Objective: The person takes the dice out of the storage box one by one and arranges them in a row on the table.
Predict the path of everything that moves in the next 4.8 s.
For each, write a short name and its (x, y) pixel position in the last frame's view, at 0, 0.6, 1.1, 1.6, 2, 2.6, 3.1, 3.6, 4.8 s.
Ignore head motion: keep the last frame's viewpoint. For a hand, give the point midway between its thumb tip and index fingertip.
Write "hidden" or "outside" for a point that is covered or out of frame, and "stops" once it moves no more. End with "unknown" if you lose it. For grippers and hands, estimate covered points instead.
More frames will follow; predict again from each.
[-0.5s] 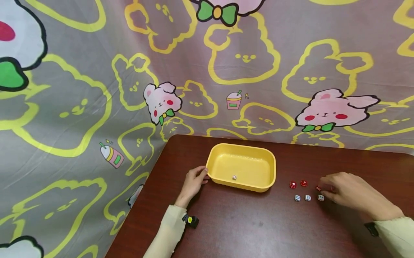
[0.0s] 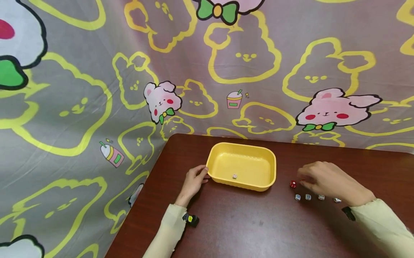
right hand: (302, 185) (287, 178) (276, 171) (267, 169) (262, 167) (250, 167) (241, 167) (236, 170) (235, 175)

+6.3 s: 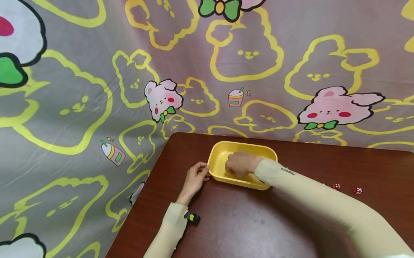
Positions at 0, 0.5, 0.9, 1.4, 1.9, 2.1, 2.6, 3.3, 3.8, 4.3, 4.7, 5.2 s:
small white die: hidden (237, 166) (244, 163) (250, 162) (260, 163) (264, 163) (279, 166) (313, 177) (335, 186) (352, 193) (360, 196) hidden
right hand: (238, 173) (242, 169) (247, 167) (251, 166) (260, 167) (264, 168) (280, 170) (316, 182) (337, 191) (351, 197) (359, 201) (365, 203)

